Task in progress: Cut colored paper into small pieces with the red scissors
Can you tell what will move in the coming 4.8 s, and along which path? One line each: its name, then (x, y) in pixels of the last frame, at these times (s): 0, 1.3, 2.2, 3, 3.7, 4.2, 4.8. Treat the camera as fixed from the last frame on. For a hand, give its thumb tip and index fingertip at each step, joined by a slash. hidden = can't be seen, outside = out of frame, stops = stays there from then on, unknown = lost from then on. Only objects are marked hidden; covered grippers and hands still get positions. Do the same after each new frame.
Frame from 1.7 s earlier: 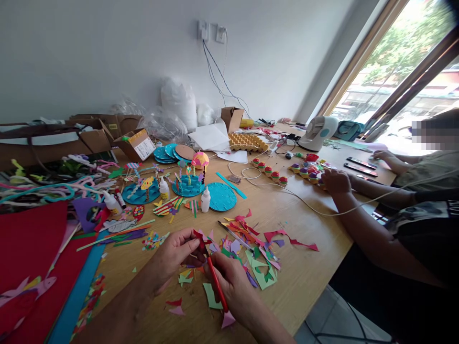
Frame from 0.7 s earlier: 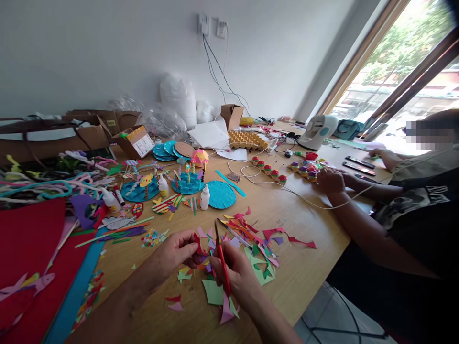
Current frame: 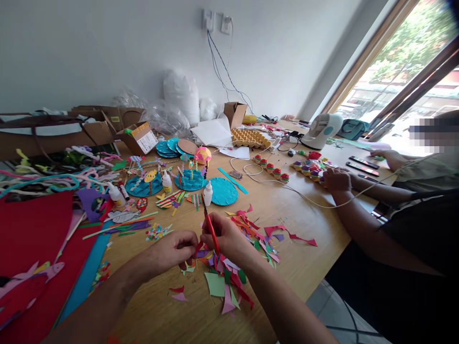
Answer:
red-handled scissors: (211, 229) (175, 280) (164, 293) (157, 279) (155, 247) (155, 255) (153, 289)
small red paper piece: (196, 249) (142, 264) (136, 276) (126, 280) (138, 269) (129, 258) (124, 262)
left hand: (196, 253)/(198, 257) (150, 254)/(146, 271) (142, 269)/(138, 284) (133, 282)/(124, 291) (136, 272)/(133, 277) (130, 255)/(128, 264) (128, 255)/(122, 266)
right hand: (203, 240)/(205, 232) (164, 276)/(175, 289) (155, 289)/(167, 300) (146, 293)/(156, 288) (145, 261)/(150, 254) (139, 261)/(150, 263) (143, 286)/(152, 298)

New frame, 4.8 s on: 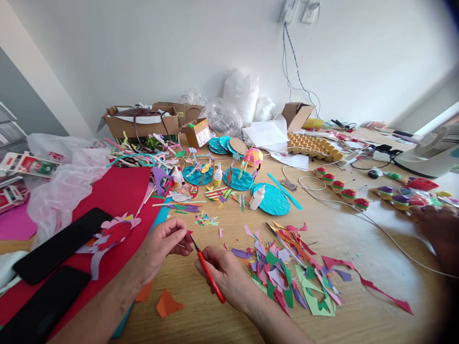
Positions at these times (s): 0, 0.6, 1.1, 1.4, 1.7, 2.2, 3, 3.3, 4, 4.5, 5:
red-handled scissors: (206, 268) (204, 269) (204, 269) (203, 268) (205, 245) (203, 235) (208, 270) (208, 270) (204, 270) (197, 241) (206, 234)
small red paper piece: (189, 235) (188, 237) (187, 238) (183, 242) (189, 248) (192, 246) (190, 238) (191, 238) (184, 247) (189, 252) (191, 245)
left hand: (193, 230)/(186, 238) (192, 233)/(186, 240) (190, 235)/(184, 244) (185, 241)/(183, 247) (190, 245)/(187, 251) (197, 252)/(191, 255) (194, 240)/(193, 249) (195, 241)/(192, 252) (189, 246)/(184, 254) (189, 261)/(189, 264) (193, 249)/(187, 253)
right hand: (198, 262)/(204, 275) (196, 261)/(204, 277) (196, 263)/(205, 278) (197, 264)/(205, 279) (193, 256)/(201, 252) (198, 245)/(199, 240) (203, 262)/(208, 276) (202, 262)/(209, 277) (197, 267)/(204, 280) (194, 252)/(197, 249) (191, 244)/(202, 239)

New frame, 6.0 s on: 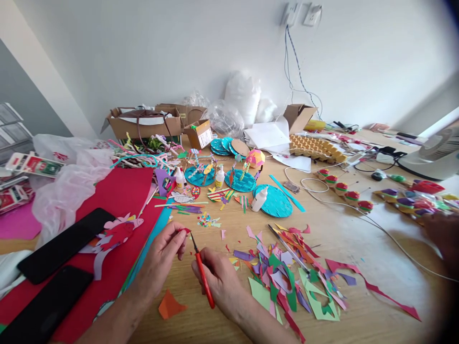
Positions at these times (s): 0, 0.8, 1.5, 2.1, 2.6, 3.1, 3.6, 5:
red-handled scissors: (202, 270) (199, 271) (199, 271) (205, 270) (202, 242) (207, 236) (204, 242) (198, 277)
small red paper piece: (187, 231) (190, 234) (190, 236) (181, 241) (189, 246) (192, 246) (187, 244) (182, 250)
left hand: (187, 232)/(187, 242) (190, 233)/(191, 244) (191, 236)/(191, 246) (185, 241)/(185, 248) (192, 248)/(186, 262) (193, 250)/(194, 260) (189, 247)/(186, 258) (186, 251)/(181, 262)
right hand: (194, 263)/(200, 276) (194, 257)/(203, 273) (195, 261)/(203, 275) (192, 264)/(201, 277) (188, 251)/(197, 247) (196, 246)/(202, 238) (196, 250)/(204, 250) (196, 273)/(199, 287)

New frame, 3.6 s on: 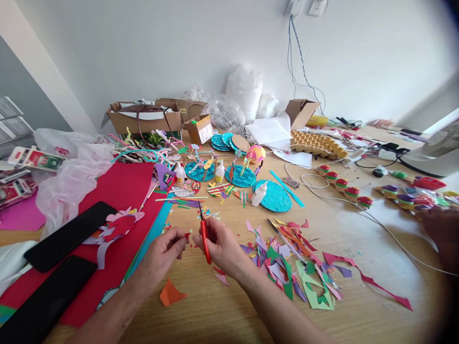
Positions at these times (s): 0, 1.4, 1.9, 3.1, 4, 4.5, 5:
red-handled scissors: (204, 234) (198, 268) (208, 247) (311, 238) (244, 237) stops
left hand: (189, 239)/(186, 249) (186, 242)/(181, 253) (185, 244)/(183, 250) (177, 239)/(182, 244) (184, 248)/(193, 244) (170, 269)/(184, 243) (185, 256)/(197, 235)
right hand: (196, 241)/(203, 241) (196, 264)/(199, 277) (198, 255)/(205, 253) (303, 241)/(305, 239) (243, 238)/(242, 239) stops

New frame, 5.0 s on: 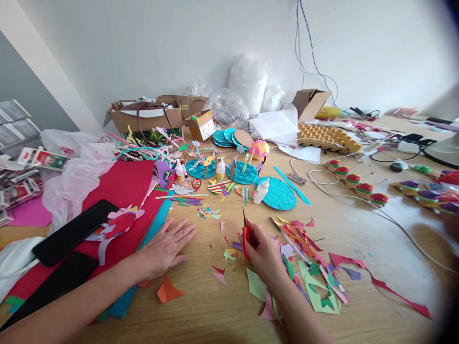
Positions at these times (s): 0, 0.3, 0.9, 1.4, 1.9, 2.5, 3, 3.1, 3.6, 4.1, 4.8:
red-handled scissors: (245, 235) (247, 235) (259, 230) (247, 237) (239, 242) (269, 231) (276, 239) (276, 240) (289, 243) (279, 236) (252, 295)
dark green paper piece: (276, 256) (276, 256) (276, 256) (276, 256) (276, 256) (276, 256) (276, 256) (276, 256) (276, 256) (264, 246) (227, 221)
left hand: (184, 254)/(196, 234) (168, 251)/(178, 233) (168, 297)/(175, 290) (211, 258)/(215, 264) (229, 264)/(231, 276) (231, 245)/(238, 242) (241, 262)/(249, 268) (242, 265)/(249, 270) (257, 254)/(261, 250) (273, 248)/(273, 253) (232, 233)/(227, 233)
right hand: (243, 237)/(243, 237) (245, 237)/(244, 236) (252, 232)/(253, 232) (253, 247)/(248, 239) (244, 246)/(241, 244) (269, 233)/(271, 237) (282, 254)/(279, 246) (280, 255)/(277, 248) (290, 250)/(293, 249) (275, 242)/(282, 243) (246, 277)/(240, 306)

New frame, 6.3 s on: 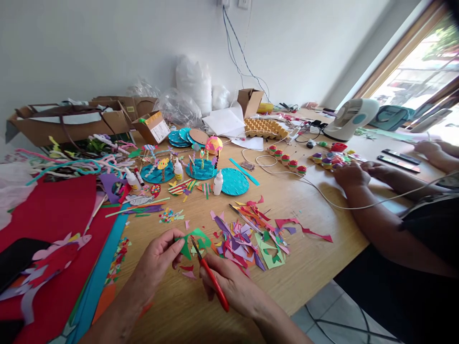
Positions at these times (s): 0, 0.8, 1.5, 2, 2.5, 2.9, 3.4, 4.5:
red-handled scissors: (208, 272) (224, 257) (209, 250) (200, 268) (197, 269) (200, 269) (207, 257) (194, 249)
dark green paper piece: (192, 244) (194, 248) (185, 232) (182, 231) (178, 233) (183, 243) (172, 233) (168, 236)
left hand: (188, 241)/(189, 246) (191, 248)/(187, 247) (184, 236)/(181, 242) (181, 234)/(177, 243) (177, 237)/(172, 245) (181, 246)/(178, 256) (171, 236)/(167, 247) (167, 238)/(165, 243)
right hand: (200, 266)/(206, 283) (208, 262)/(217, 261) (200, 252)/(208, 255) (192, 262)/(200, 273) (189, 265)/(198, 272) (191, 266)/(201, 277) (194, 253)/(201, 264) (183, 252)/(192, 253)

